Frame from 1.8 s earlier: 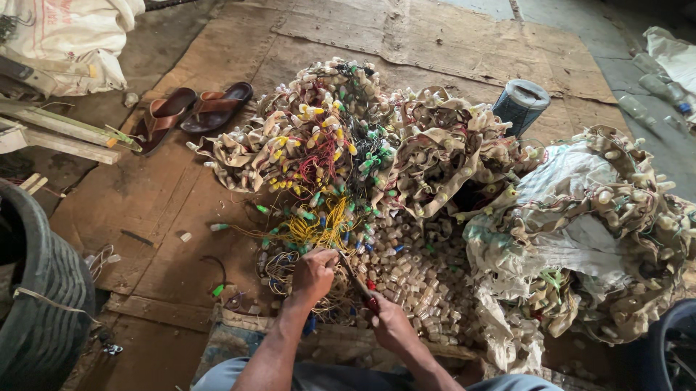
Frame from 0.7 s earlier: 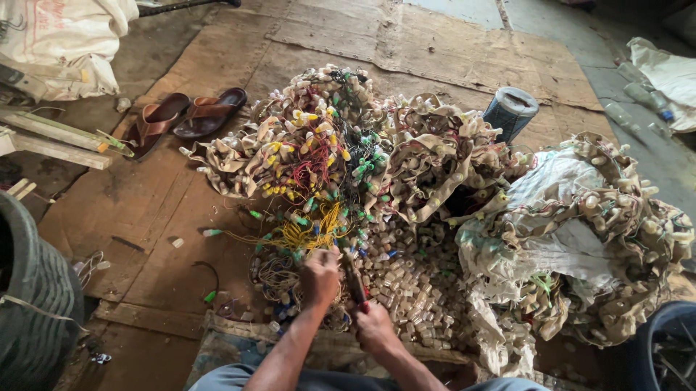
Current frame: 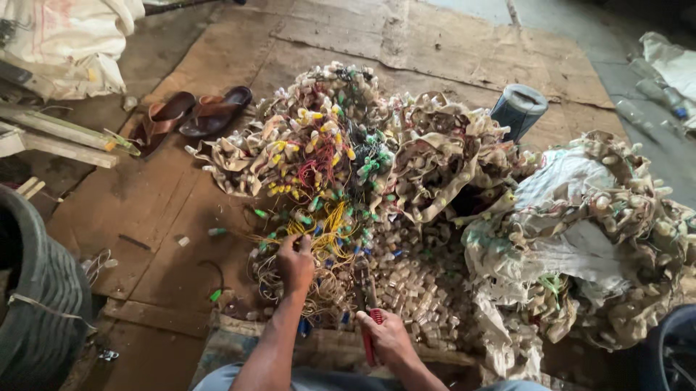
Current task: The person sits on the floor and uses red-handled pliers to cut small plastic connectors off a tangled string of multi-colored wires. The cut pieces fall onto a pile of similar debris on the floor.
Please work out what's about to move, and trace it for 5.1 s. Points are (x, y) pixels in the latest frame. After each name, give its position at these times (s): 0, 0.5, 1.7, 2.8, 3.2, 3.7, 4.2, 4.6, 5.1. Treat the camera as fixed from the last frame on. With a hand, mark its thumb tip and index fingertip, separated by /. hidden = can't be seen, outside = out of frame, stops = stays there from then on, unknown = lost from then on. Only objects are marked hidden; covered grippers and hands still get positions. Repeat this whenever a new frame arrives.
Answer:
red-handled pliers: (369, 308) (375, 295) (402, 307) (400, 316) stops
tangled wire bundle with blue connectors: (310, 278) (311, 278) (321, 281) (306, 273) (331, 266) (336, 288) (332, 285) stops
left hand: (306, 234)/(302, 233) (308, 235)/(306, 235) (351, 281)/(350, 273) (259, 259)/(259, 255) (298, 268)/(296, 256) (312, 270)/(306, 266) (370, 288)/(366, 270) (358, 284)/(357, 266) (356, 277)/(359, 270)
right hand: (360, 311)/(366, 324) (369, 301)/(368, 308) (406, 299)/(411, 297) (327, 255)/(319, 256) (371, 263)/(368, 274) (390, 288)/(382, 272) (372, 282)/(366, 278) (382, 263)/(376, 265) (375, 265)/(374, 275)

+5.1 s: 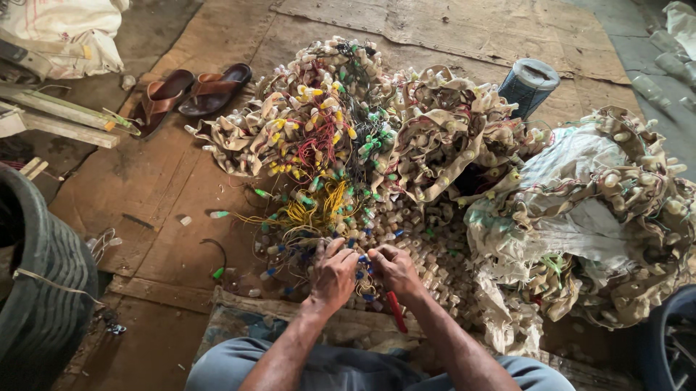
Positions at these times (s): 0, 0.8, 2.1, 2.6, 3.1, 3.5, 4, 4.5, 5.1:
right hand: (371, 250)/(370, 260) (371, 252)/(372, 264) (369, 261)/(366, 260) (368, 259)/(364, 258) (370, 260)/(366, 257) (382, 256)/(377, 247) (374, 255)/(369, 252) (369, 262)/(365, 255) (365, 267)/(363, 259)

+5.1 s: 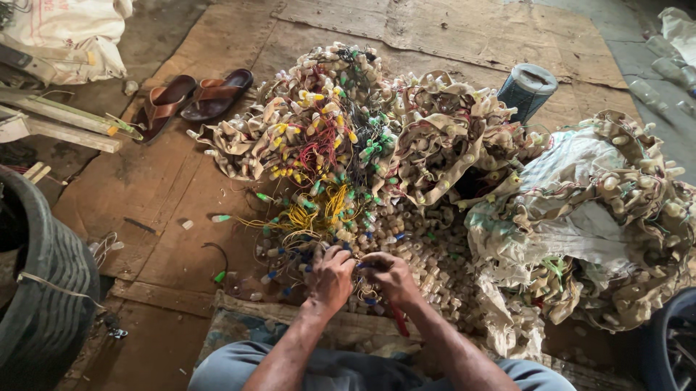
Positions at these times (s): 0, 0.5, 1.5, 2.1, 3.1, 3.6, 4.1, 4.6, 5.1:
red-handled pliers: (395, 307) (395, 307) (386, 305) (389, 298) (371, 298) (373, 294) stops
left hand: (348, 269)/(353, 263) (356, 269)/(356, 260) (352, 263)/(350, 258) (345, 254)/(344, 248) (347, 258)/(349, 253) (343, 258)/(347, 250) (346, 256)/(343, 253) (344, 254)/(343, 252) (341, 251)/(343, 252)
right hand: (364, 270)/(361, 262) (367, 265)/(369, 264) (389, 303)/(401, 312) (386, 322)/(381, 311) (377, 328)/(374, 319) (371, 310)/(378, 307) (375, 300)/(379, 304) (373, 308)/(374, 309) (375, 307)/(373, 280)

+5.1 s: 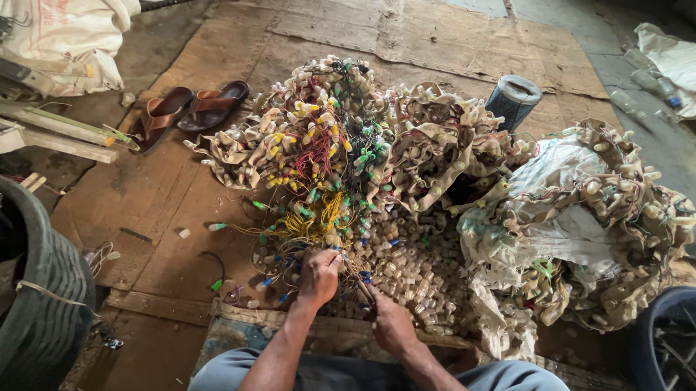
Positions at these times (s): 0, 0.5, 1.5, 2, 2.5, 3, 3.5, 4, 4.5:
left hand: (338, 255)/(339, 257) (336, 255)/(337, 254) (324, 269)/(338, 257) (341, 263)/(339, 265) (344, 262)/(342, 264) (337, 257)/(337, 255) stops
right hand: (372, 311)/(369, 284) (371, 307)/(370, 285) (371, 314)/(371, 289) (382, 294)/(383, 288) (361, 309)/(365, 320) (363, 312)/(358, 304) (363, 318)/(363, 316) (363, 318)/(351, 308) (360, 311)/(355, 293)

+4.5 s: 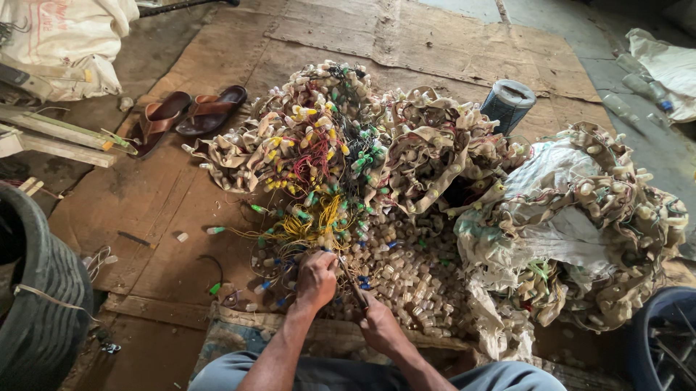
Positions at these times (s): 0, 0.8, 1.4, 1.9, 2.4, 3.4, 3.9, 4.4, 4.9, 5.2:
red-handled pliers: (358, 295) (370, 296) (379, 295) (378, 293) (373, 289) (377, 309) stops
left hand: (333, 261)/(337, 263) (330, 250)/(333, 248) (305, 244)/(299, 254) (318, 257)/(318, 253) (329, 261)/(309, 248) (351, 281)/(357, 269) (355, 284)/(359, 274) (355, 282)/(358, 273) (352, 283)/(357, 273) (333, 283)/(341, 269)
right hand: (359, 312)/(354, 294) (361, 298)/(364, 304) (370, 293)/(366, 300) (370, 292)/(369, 298) (359, 293)/(361, 277) (374, 283)/(380, 273) (372, 279)/(370, 277) (375, 283)/(373, 275) (363, 281)/(360, 280) (375, 275)/(371, 273)

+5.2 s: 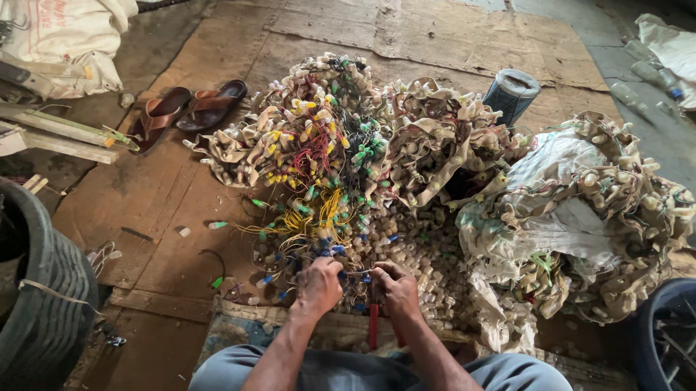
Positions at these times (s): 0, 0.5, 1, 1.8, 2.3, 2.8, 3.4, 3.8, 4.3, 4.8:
red-handled pliers: (378, 304) (378, 304) (377, 296) (366, 297) (367, 297) (369, 299) (370, 299) (371, 295) (403, 278) (381, 279)
left hand: (334, 278)/(342, 264) (354, 276)/(354, 270) (348, 266)/(348, 261) (331, 260)/(334, 258) (329, 262)/(334, 253) (328, 262)/(337, 256) (327, 269)/(336, 260) (332, 261)/(336, 253) (339, 262)/(338, 258) (302, 252)/(307, 240)
right hand: (376, 270)/(372, 268) (398, 266)/(404, 253) (379, 308)/(381, 311) (377, 327)/(375, 309) (379, 327)/(376, 311) (376, 331)/(376, 316) (387, 325)/(377, 313) (378, 308)/(373, 302) (390, 276)/(393, 291) (377, 288)/(375, 293)

